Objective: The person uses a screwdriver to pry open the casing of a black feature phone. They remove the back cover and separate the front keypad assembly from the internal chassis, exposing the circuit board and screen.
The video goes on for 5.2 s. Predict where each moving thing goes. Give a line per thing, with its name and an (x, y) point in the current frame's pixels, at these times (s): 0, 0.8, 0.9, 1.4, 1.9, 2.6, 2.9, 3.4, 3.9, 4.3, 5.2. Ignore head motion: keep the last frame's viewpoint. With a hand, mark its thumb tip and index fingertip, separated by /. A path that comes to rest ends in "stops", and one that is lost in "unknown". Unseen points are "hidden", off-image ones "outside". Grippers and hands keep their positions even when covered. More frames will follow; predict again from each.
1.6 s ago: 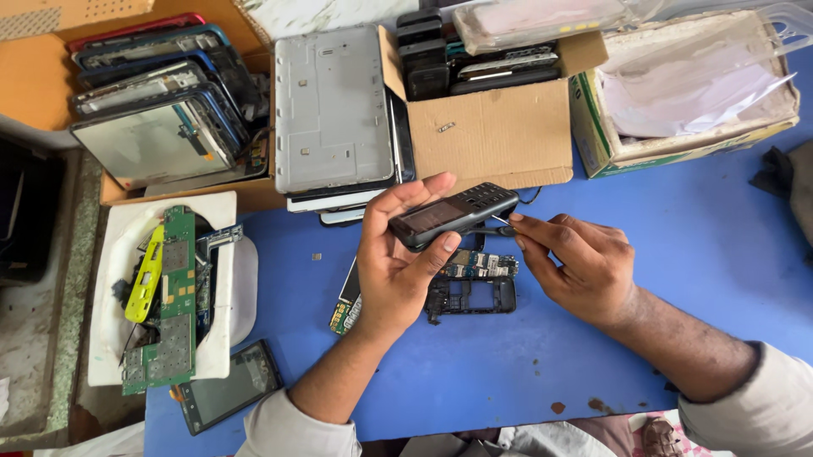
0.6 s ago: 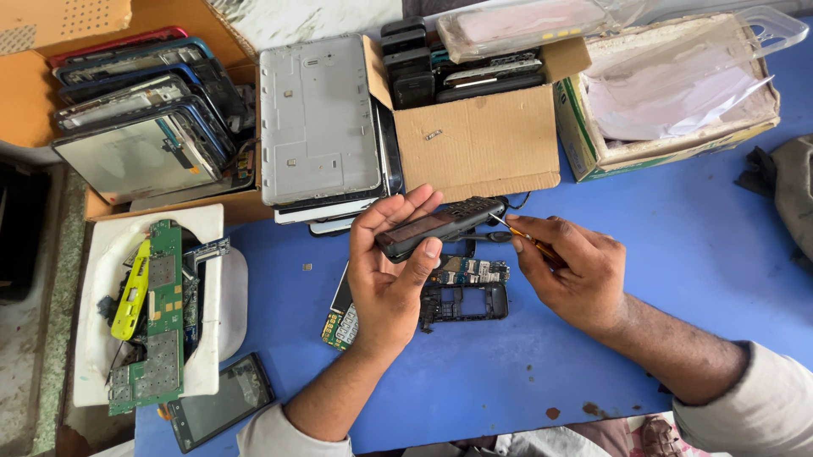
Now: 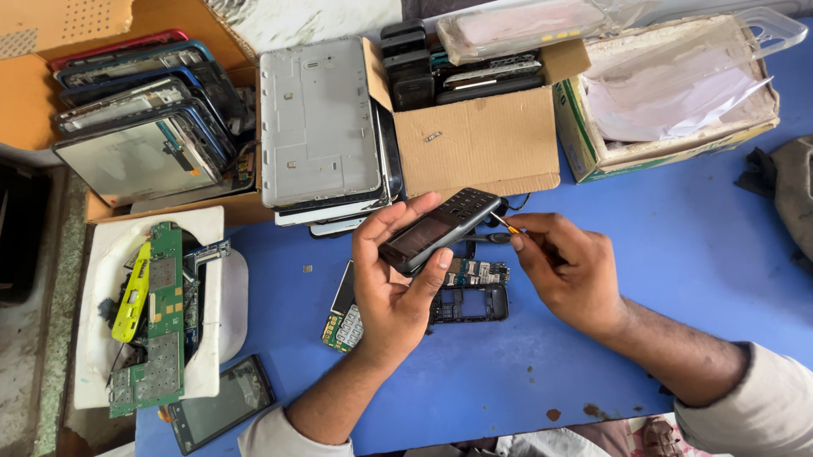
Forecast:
black feature phone body with screen and keypad: (440, 234) (443, 235) (440, 234) (442, 239) (445, 238) (450, 245) (434, 234) (432, 235) (434, 234) (446, 240) (478, 268)
black phone front casing: (440, 227) (443, 228) (440, 227) (442, 230) (445, 232) (453, 239) (434, 226) (432, 225) (435, 227) (446, 233) (490, 266)
small orange screwdriver: (521, 234) (528, 242) (523, 244) (514, 254) (518, 254) (513, 256) (521, 250) (506, 247) (507, 255) (581, 245) (534, 274)
left hand: (444, 255)/(403, 207) (450, 257)/(405, 206) (444, 252)/(394, 204) (451, 252)/(403, 207) (459, 258)/(412, 212) (475, 268)/(435, 207) (436, 250)/(378, 181) (425, 245)/(379, 188) (423, 246)/(375, 181) (435, 256)/(395, 188) (493, 292)/(475, 223)
right hand: (517, 237)/(515, 222) (512, 233)/(516, 223) (510, 239)/(517, 230) (500, 249)/(503, 236) (499, 246)/(503, 231) (506, 263)/(495, 245) (505, 254)/(503, 240) (506, 255)/(504, 242) (513, 264)/(508, 251) (526, 283)/(530, 209) (493, 313)/(495, 228)

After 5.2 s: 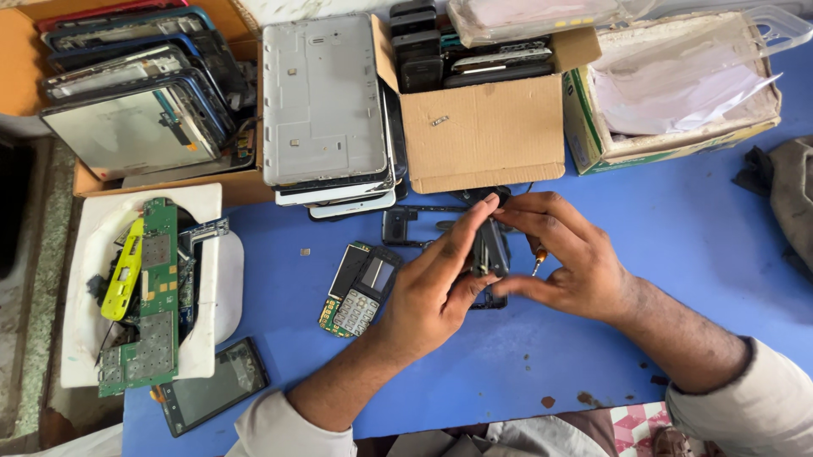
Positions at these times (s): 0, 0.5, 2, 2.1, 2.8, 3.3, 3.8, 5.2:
black feature phone body with screen and keypad: (484, 250) (502, 266) (502, 236) (505, 240) (485, 247) (466, 233) (471, 238) (471, 223)
black phone front casing: (497, 248) (519, 262) (579, 211) (574, 221) (562, 241) (583, 280) (576, 264) (576, 264)
small orange screwdriver: (540, 258) (559, 267) (628, 204) (626, 217) (614, 220) (561, 252) (561, 243) (744, 178)
left hand: (498, 274)/(485, 203) (503, 289)/(505, 222) (480, 243)/(465, 191) (483, 247)/(470, 194) (502, 267)/(465, 207) (478, 250)/(451, 203) (484, 251)/(452, 204) (488, 250)/(465, 200)
right hand: (496, 296)/(502, 210) (506, 306)/(518, 222) (594, 225)/(588, 163) (590, 237)/(580, 177) (570, 241)/(563, 189) (535, 303)/(543, 248) (522, 287)/(516, 225) (758, 190)/(722, 141)

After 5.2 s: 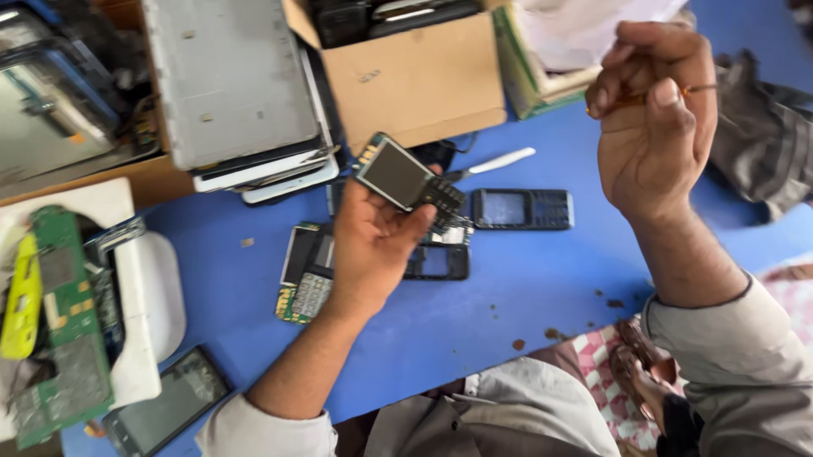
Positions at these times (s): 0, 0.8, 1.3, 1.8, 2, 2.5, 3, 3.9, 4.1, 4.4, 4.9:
black feature phone body with screen and keypad: (409, 183) (408, 185) (406, 191) (396, 194) (393, 187) (394, 185) (378, 175) (372, 179) (371, 177) (378, 175) (346, 173)
small orange screwdriver: (650, 96) (542, 258) (550, 249) (537, 235) (537, 235) (537, 235) (537, 235) (537, 235) (537, 235) hidden hidden
gray and white toothbrush: (490, 165) (490, 165) (490, 165) (490, 165) (474, 184) (480, 172) (480, 189) (506, 150) (479, 162) (470, 181) (473, 179)
left hand: (430, 208)/(399, 161) (429, 209)/(401, 166) (427, 217)/(401, 173) (418, 214)/(385, 166) (414, 212)/(382, 162) (415, 209)/(385, 154) (398, 199)/(369, 148) (398, 193)/(374, 167) (397, 189)/(378, 166) (403, 186)/(386, 165) (369, 181)/(346, 156)
right hand: (669, 96)/(630, 58) (552, 270)/(549, 252) (585, 255)/(583, 240) (530, 212)/(523, 187) (476, 207)/(473, 179) (493, 187)/(495, 165) (481, 196)/(493, 175) (512, 148)/(519, 142) (479, 167)/(492, 151) (470, 190)/(480, 164) (477, 184)/(489, 158)

